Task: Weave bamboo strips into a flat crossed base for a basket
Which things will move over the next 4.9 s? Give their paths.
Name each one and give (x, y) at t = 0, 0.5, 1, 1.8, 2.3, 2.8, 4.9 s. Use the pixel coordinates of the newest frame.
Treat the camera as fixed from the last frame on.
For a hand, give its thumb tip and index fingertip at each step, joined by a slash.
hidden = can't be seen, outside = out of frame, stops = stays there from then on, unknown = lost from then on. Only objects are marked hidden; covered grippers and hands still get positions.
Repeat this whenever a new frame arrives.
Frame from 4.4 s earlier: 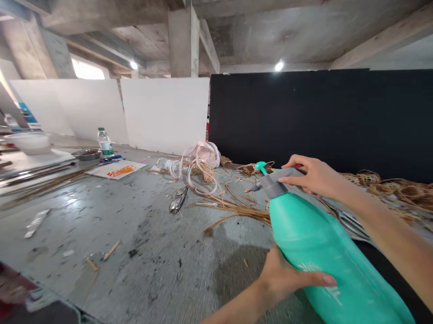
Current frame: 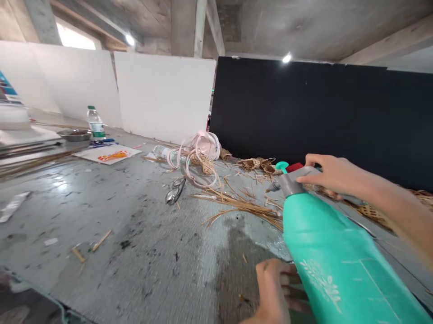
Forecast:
green pump spray bottle: (332, 252) (342, 262) (349, 251) (359, 234) (338, 185) (320, 175) (320, 175)
left hand: (286, 267)/(294, 271) (284, 266)/(283, 263) (294, 271)/(292, 273) (304, 282)/(310, 286) unknown
right hand: (298, 180)/(304, 178) (322, 185)/(338, 183) unknown

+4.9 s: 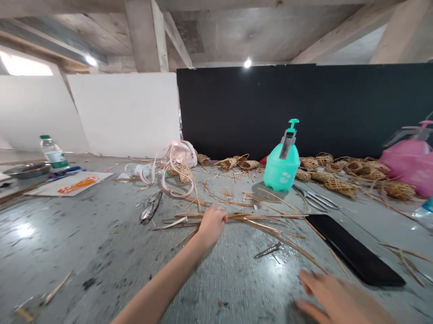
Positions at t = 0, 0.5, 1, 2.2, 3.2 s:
long thin bamboo strip: hidden hidden hidden (240, 219) (218, 275)
long thin bamboo strip: hidden hidden hidden (243, 217) (229, 263)
left hand: (230, 221)/(229, 213) (210, 213)/(210, 205) (184, 220)/(185, 212) (209, 218)/(214, 217) (204, 273)/(223, 261)
right hand: (298, 303)/(300, 304) (304, 275)/(293, 279) (282, 260)/(265, 260) (286, 237)/(281, 233) (277, 275)/(267, 268)

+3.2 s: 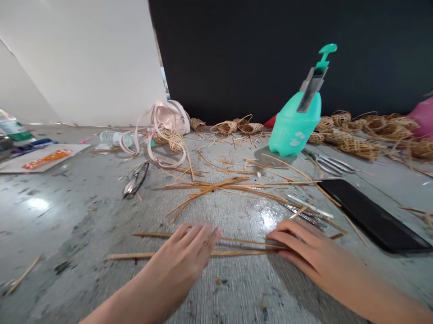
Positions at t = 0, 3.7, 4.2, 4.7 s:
long thin bamboo strip: (213, 254) hidden (218, 233) (218, 233)
long thin bamboo strip: (227, 239) hidden (226, 223) (226, 223)
long thin bamboo strip: (260, 193) (260, 193) (260, 193) (253, 186)
right hand: (285, 251)/(271, 242) (293, 205)/(281, 205) (262, 178)/(262, 177) (281, 162)/(274, 165)

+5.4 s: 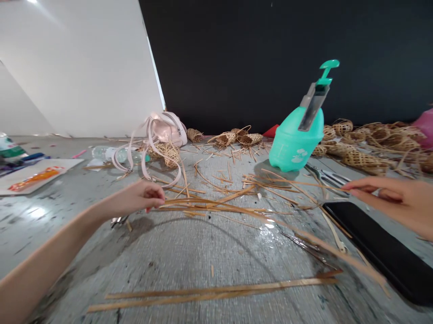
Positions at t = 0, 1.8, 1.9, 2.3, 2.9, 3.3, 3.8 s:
long thin bamboo strip: (264, 217) hidden (249, 291) (249, 285) stops
long thin bamboo strip: hidden (249, 211) (249, 211) (263, 211) (240, 255) (256, 269) (248, 268)
right hand: (352, 198)/(344, 194) (289, 234)/(281, 235) (290, 226)/(280, 226) (307, 222)/(300, 221) (289, 259)/(274, 260) (306, 266)/(292, 270) (267, 235)/(262, 231)

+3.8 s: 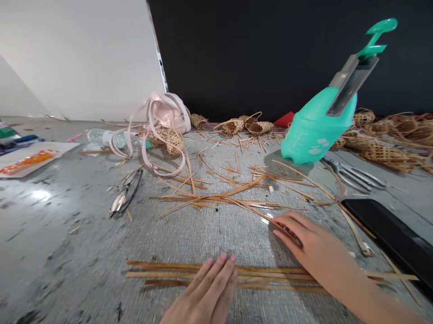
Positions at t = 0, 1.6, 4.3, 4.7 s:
long thin bamboo strip: (229, 200) (248, 253) (249, 261) (249, 261)
left hand: (210, 292)/(239, 272) (207, 293)/(233, 272) (209, 293)/(236, 272) outside/(238, 275)

